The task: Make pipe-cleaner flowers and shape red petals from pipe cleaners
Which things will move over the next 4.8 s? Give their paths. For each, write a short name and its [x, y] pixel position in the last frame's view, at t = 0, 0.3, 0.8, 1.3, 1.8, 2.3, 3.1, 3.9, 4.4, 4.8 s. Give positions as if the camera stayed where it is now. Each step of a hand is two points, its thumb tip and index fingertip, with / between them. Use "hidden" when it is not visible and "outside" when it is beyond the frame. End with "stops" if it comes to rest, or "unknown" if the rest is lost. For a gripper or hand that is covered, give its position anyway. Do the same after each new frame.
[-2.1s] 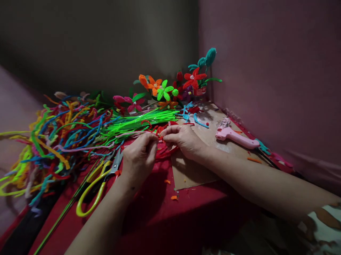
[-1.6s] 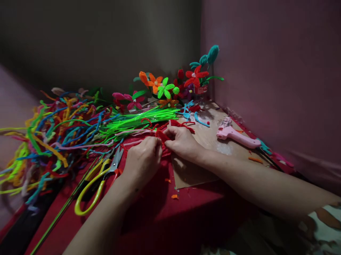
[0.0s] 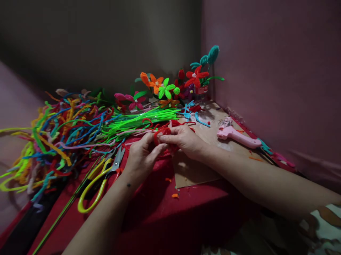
red pipe-cleaner petal: [158, 136] [160, 137] [164, 142] [166, 143] [165, 139] [159, 133] [159, 132] [159, 131] [161, 133] [163, 136]
left hand: [165, 145]/[163, 144] [166, 147]/[162, 138] [168, 153]/[167, 141] [164, 140]/[165, 141] [165, 145]/[163, 144] [158, 140]/[157, 141] [165, 142]/[159, 143] [163, 142]/[161, 139] [165, 143]/[161, 143] [166, 145]/[161, 146]
right hand: [159, 139]/[162, 143] [160, 135]/[165, 140] [161, 132]/[167, 139] [160, 133]/[164, 140] [163, 129]/[168, 139] [162, 145]/[164, 142] [161, 138]/[165, 133] [159, 136]/[162, 141] [160, 138]/[164, 140] [163, 129]/[168, 134]

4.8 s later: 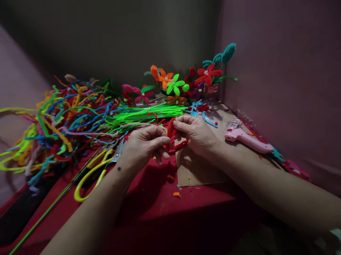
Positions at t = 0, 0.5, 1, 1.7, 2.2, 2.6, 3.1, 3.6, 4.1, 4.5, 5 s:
left hand: [173, 139]/[168, 140] [173, 144]/[168, 147] [175, 141]/[175, 140] [173, 141]/[169, 145] [174, 143]/[169, 148] [173, 146]/[171, 150] [175, 143]/[172, 149] [175, 143]/[170, 150] [171, 136]/[168, 138] [168, 138]/[170, 137] [167, 139]/[169, 140]
right hand: [172, 122]/[176, 128] [171, 124]/[173, 129] [174, 121]/[175, 128] [170, 131]/[169, 125] [170, 126]/[168, 131] [172, 125]/[172, 127] [172, 123]/[174, 129] [170, 126]/[174, 132] [168, 132]/[173, 135] [172, 138]/[175, 139] [173, 140]/[172, 139]

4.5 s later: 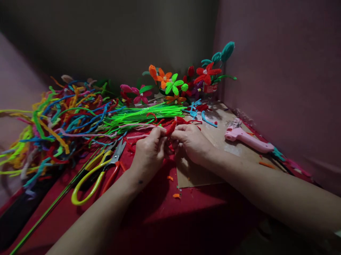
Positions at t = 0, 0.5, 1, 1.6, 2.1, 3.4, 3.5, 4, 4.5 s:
red pipe-cleaner petal: [170, 129] [171, 131] [168, 125] [164, 132] [164, 135] [172, 123] stops
left hand: [167, 138]/[170, 138] [166, 140]/[168, 141] [168, 135]/[161, 131] [168, 136]/[171, 137] [168, 131]/[168, 135] [171, 136]/[168, 132] [171, 137]/[168, 133] [168, 137]/[168, 139] [164, 131]/[165, 131]
right hand: [171, 138]/[174, 139] [173, 140]/[171, 140] [167, 131]/[168, 136] [164, 145]/[170, 151] [167, 146]/[169, 155] [169, 129]/[174, 135] [168, 129]/[174, 135] [169, 132]/[177, 136] [168, 132]/[170, 134]

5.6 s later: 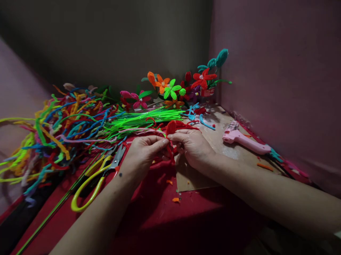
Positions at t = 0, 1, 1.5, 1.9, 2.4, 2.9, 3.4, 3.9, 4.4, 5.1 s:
red pipe-cleaner petal: [171, 130] [174, 125] [176, 123] [160, 132] [156, 131] [157, 133] [165, 119] [187, 118] [191, 118] [182, 120]
left hand: [171, 141]/[172, 146] [175, 142]/[174, 149] [178, 155]/[175, 167] [166, 136]/[165, 139] [166, 139]/[165, 147] [155, 128]/[158, 132] [168, 140]/[161, 148] [179, 128]/[177, 133] [176, 134]/[174, 137] [157, 154]/[159, 160]
right hand: [170, 138]/[175, 142] [168, 130]/[170, 135] [173, 129]/[174, 134] [162, 145]/[168, 151] [163, 146]/[171, 151] [165, 150]/[170, 151] [167, 138]/[168, 145] [151, 187]/[159, 191] [152, 186]/[162, 189] [152, 188]/[160, 191]

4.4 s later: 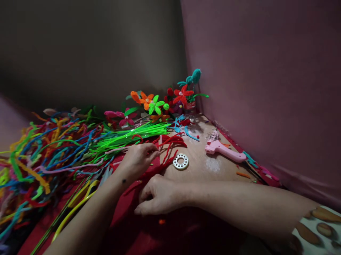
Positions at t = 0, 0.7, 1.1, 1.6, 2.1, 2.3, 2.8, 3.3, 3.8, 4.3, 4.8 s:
red pipe-cleaner petal: [168, 142] [159, 145] stops
long red pipe cleaner: hidden [145, 167] [132, 151] [133, 136] [149, 151] [154, 156] [156, 157] [141, 147] [138, 151] [138, 151] [134, 164]
left hand: [161, 152]/[160, 155] [144, 175]/[146, 180] [121, 166]/[125, 170] [94, 164]/[100, 162] [150, 165]/[152, 170] [150, 172]/[153, 176] [143, 184]/[139, 193] [108, 160]/[106, 165] [88, 156]/[84, 162] [97, 153]/[94, 162] [142, 167]/[143, 150]
right hand: [137, 213]/[149, 214] [138, 216]/[146, 217] [145, 175]/[148, 180] [161, 145]/[161, 144] [154, 144]/[149, 151] [166, 132]/[165, 135] [177, 121]/[177, 122] [182, 121]/[183, 120] [171, 130]/[173, 131] [169, 127]/[170, 127] [173, 128]/[172, 129]

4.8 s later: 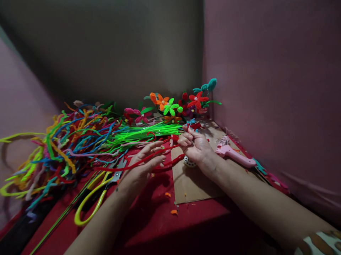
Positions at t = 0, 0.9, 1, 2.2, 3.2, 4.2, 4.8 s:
long red pipe cleaner: [152, 156] [156, 184] [146, 174] [149, 147] [146, 151] [148, 154] [149, 153]
left hand: [162, 158]/[161, 144] [171, 168]/[175, 166] [166, 163]/[171, 160] [161, 158]/[164, 157] [157, 155]/[157, 151] [154, 153]/[154, 153] [155, 154]/[155, 153]
right hand: [188, 128]/[188, 129] [181, 137]/[183, 134] [179, 136]/[177, 134] [160, 163]/[156, 171] [160, 165]/[161, 169] [163, 159]/[157, 166] [163, 166]/[160, 165]

